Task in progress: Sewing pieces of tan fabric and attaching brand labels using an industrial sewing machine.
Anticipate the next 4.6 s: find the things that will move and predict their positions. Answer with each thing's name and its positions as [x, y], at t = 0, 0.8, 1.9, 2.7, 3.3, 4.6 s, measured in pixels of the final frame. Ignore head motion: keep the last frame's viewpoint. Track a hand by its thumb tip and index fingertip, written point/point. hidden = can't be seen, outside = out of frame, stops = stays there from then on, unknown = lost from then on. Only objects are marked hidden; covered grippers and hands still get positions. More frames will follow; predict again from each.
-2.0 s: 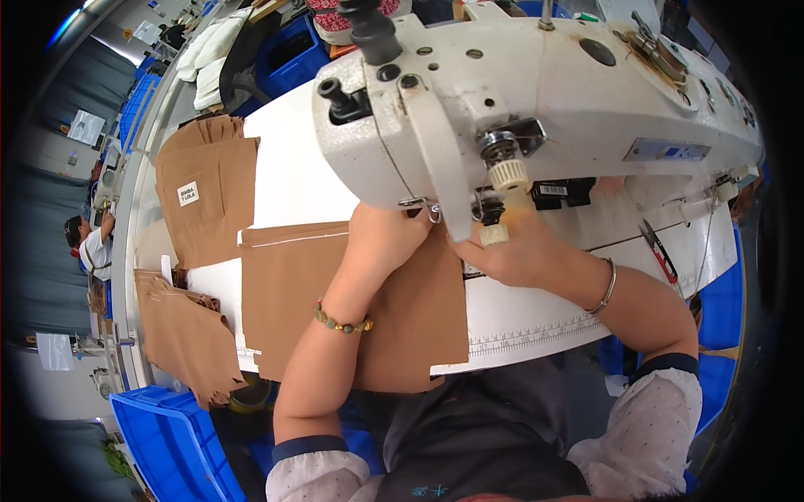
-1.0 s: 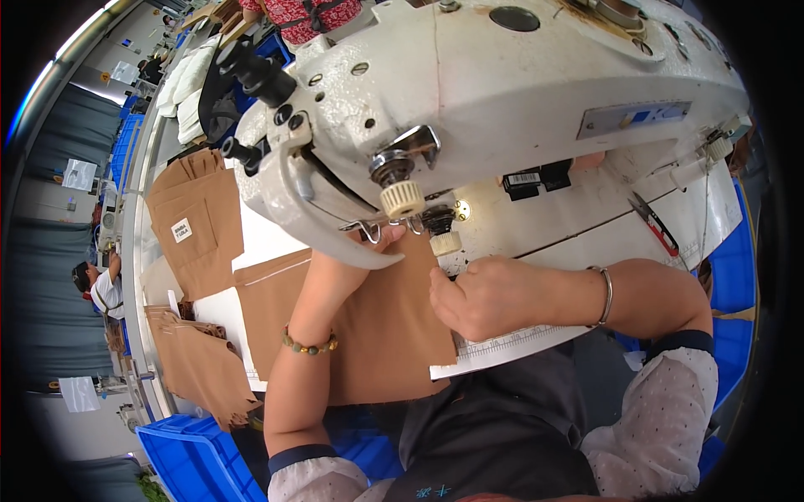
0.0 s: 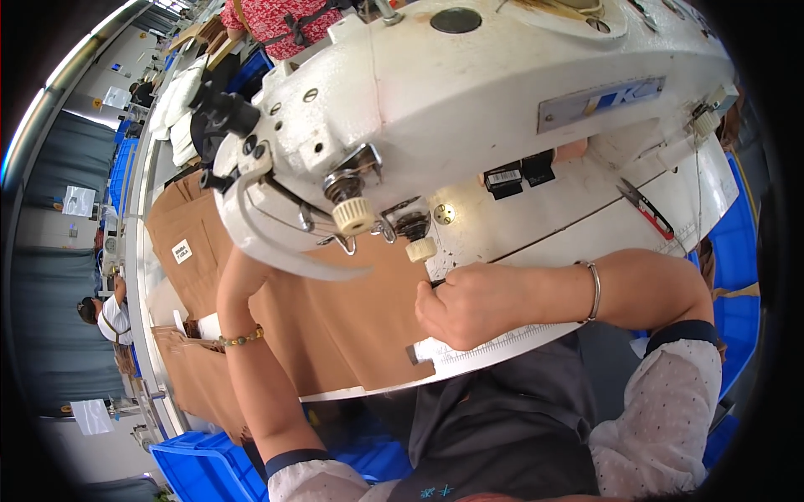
tan fabric panel with white stitching: [337, 314] [318, 310] [318, 310] [318, 310] [318, 310] [328, 313]
black printed label: hidden [502, 168] [436, 302] [417, 259] [418, 262] hidden
left hand: [290, 249]/[289, 235] [417, 309]/[409, 281] [432, 293]/[448, 286] [415, 271]/[402, 238] [401, 273]/[394, 263] [470, 416]/[466, 413]
right hand: [443, 314]/[431, 297] [528, 183]/[519, 172] [554, 165]/[543, 149] [438, 279]/[442, 245] [448, 265]/[459, 256] [444, 317]/[436, 315]

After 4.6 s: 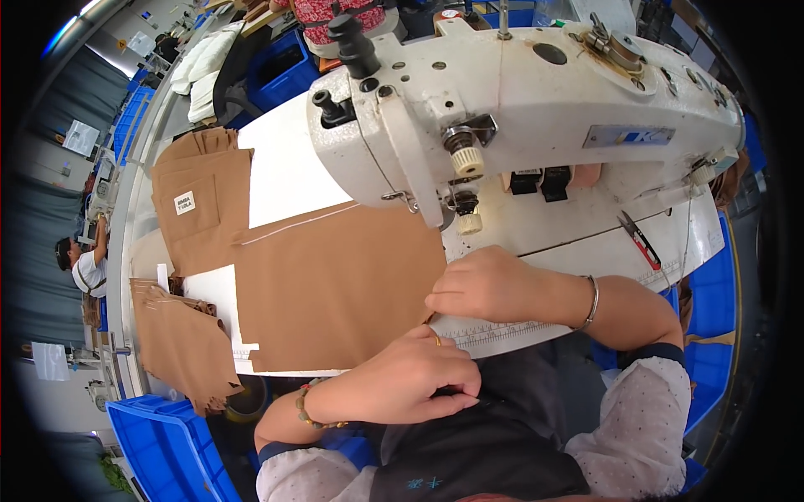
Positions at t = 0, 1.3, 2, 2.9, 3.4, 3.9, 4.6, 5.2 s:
tan fabric panel with white stitching: [337, 286] [351, 299] [351, 298] [345, 279] [324, 283] [325, 285] [332, 282] [324, 261]
left hand: [468, 402]/[465, 398] [416, 243]/[405, 244] [413, 241]/[404, 241] [345, 296]/[354, 269] [396, 292]/[420, 254] [395, 299]/[418, 263] [417, 293]/[436, 261] [413, 255]/[422, 227]
right hand: [449, 307]/[443, 304] [474, 233]/[485, 233] [462, 258]/[457, 256] [452, 266]/[455, 259] [460, 269]/[462, 266] [460, 269]/[464, 266] [460, 265]/[450, 259] [456, 231]/[452, 229]

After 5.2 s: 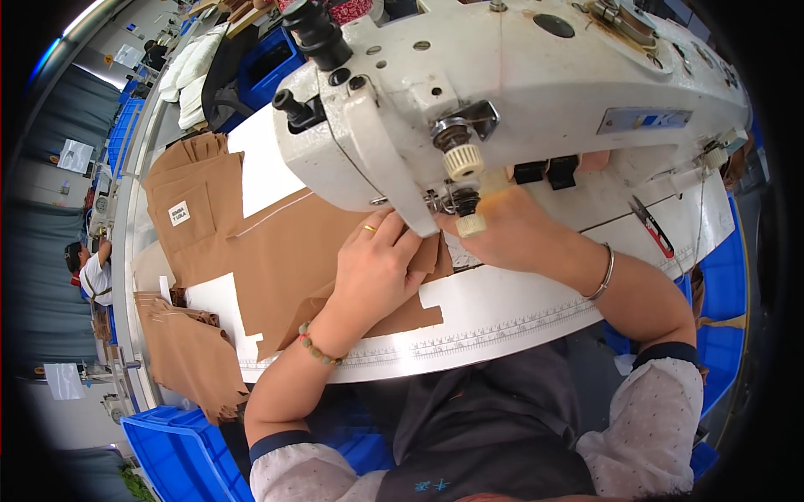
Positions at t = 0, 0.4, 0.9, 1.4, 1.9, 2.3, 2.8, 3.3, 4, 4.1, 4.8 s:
tan fabric panel with white stitching: [324, 264] [330, 266] [329, 266] [315, 244] [305, 236] [291, 233] [350, 297] [349, 299] [364, 308] [363, 309] [364, 317]
left hand: [416, 252]/[423, 222] [417, 283]/[428, 273] [422, 286]/[434, 272] [404, 255]/[425, 239] [398, 227]/[408, 213] [389, 240]/[387, 211] [394, 285]/[372, 246] [381, 273]/[372, 273] [381, 226]/[390, 220] [388, 228]/[392, 221] [407, 246]/[398, 228]
right hand: [459, 225]/[455, 222] [466, 246]/[466, 244] [472, 275]/[453, 275] [466, 246]/[468, 244] [463, 235]/[467, 229] [461, 247]/[465, 242] [446, 311]/[426, 301] [441, 287]/[432, 278] [453, 261]/[440, 241] [455, 263]/[448, 245] [445, 296]/[428, 282]

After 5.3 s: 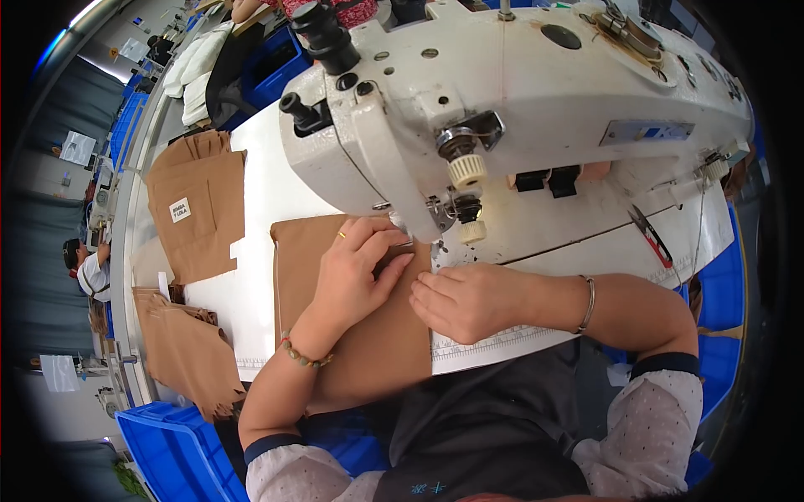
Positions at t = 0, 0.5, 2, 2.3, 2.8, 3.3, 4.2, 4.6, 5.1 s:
tan fabric panel with white stitching: [362, 324] [370, 326] [371, 301] [373, 304] [377, 318] [379, 319] [379, 318] [378, 315] [380, 328]
left hand: [404, 255]/[403, 241] [406, 265]/[425, 242] [433, 392]/[446, 381] [429, 409]/[433, 410] [433, 415]/[432, 413] [435, 416]/[440, 418] [310, 386]/[320, 384] [319, 381]/[327, 379] [327, 389]/[329, 399]
right hand: [442, 314]/[429, 296] [455, 301]/[447, 288] [462, 400]/[451, 388] [464, 405]/[452, 402] [465, 406]/[455, 403] [472, 416]/[471, 397] [473, 426]/[477, 423] [470, 431]/[480, 424] [484, 426]/[492, 419]

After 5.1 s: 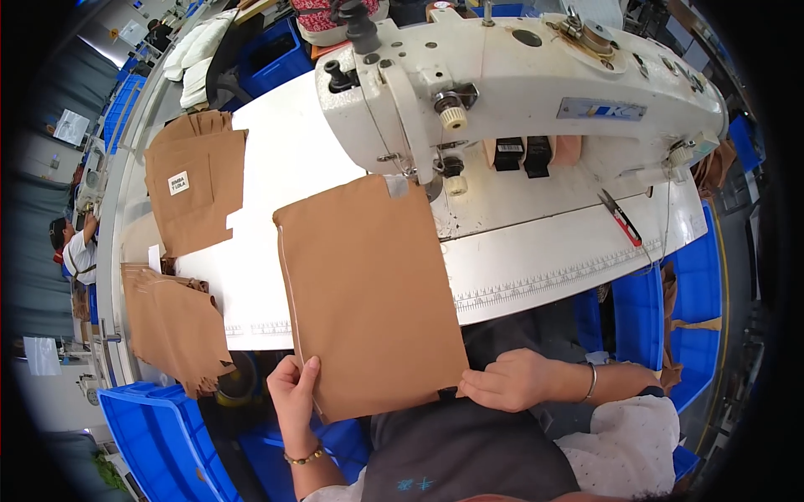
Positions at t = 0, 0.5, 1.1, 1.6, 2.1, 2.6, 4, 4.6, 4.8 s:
tan fabric panel with white stitching: [368, 296] [360, 271] [355, 243] [347, 214] [347, 199] [331, 188] [317, 265] [330, 261] [332, 259]
left hand: [315, 358]/[316, 369] [302, 318]/[292, 341] [296, 268]/[281, 294] [295, 229]/[278, 251] [327, 202]/[319, 173] [391, 224]/[414, 204] [386, 212]/[375, 186] [407, 213]/[396, 204] [407, 205]/[396, 202]
right hand: [469, 393]/[476, 385] [456, 361]/[467, 351] [457, 307]/[457, 301] [444, 256]/[446, 253] [434, 226]/[436, 224] [447, 231]/[436, 224] [434, 281]/[415, 254] [434, 262]/[430, 253] [435, 263]/[429, 254]

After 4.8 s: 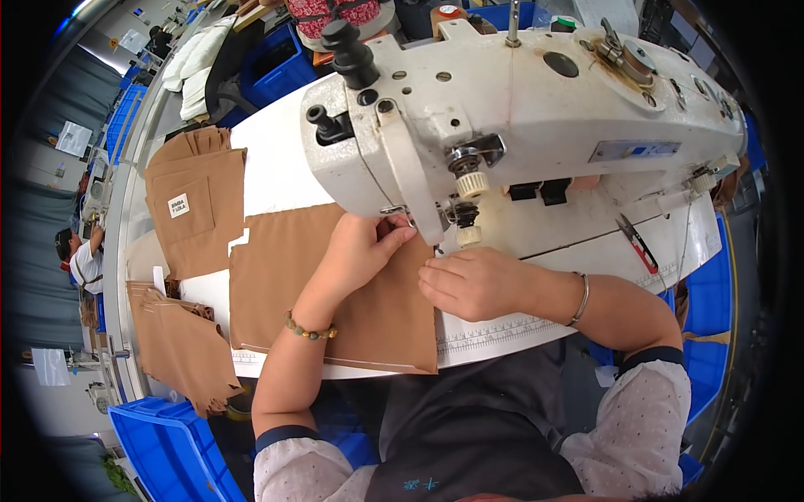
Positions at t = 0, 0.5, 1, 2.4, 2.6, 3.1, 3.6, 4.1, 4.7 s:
tan fabric panel with white stitching: [337, 291] [338, 289] [342, 287] [343, 291] [342, 289] [344, 285] [330, 250] [311, 220] [311, 214]
left hand: [415, 233]/[403, 229] [417, 225]/[405, 222] [412, 223]/[412, 191] [429, 354]/[434, 351] [430, 359]/[436, 354] [433, 354]/[438, 346] [429, 302]/[430, 295] [422, 259]/[421, 254] [411, 265]/[424, 251]
right hand: [443, 294]/[438, 285] [449, 287]/[444, 281] [451, 274]/[451, 271] [465, 352]/[458, 346] [466, 355]/[461, 346] [466, 352]/[460, 343] [461, 301]/[464, 300] [454, 258]/[457, 256] [458, 250]/[445, 245]

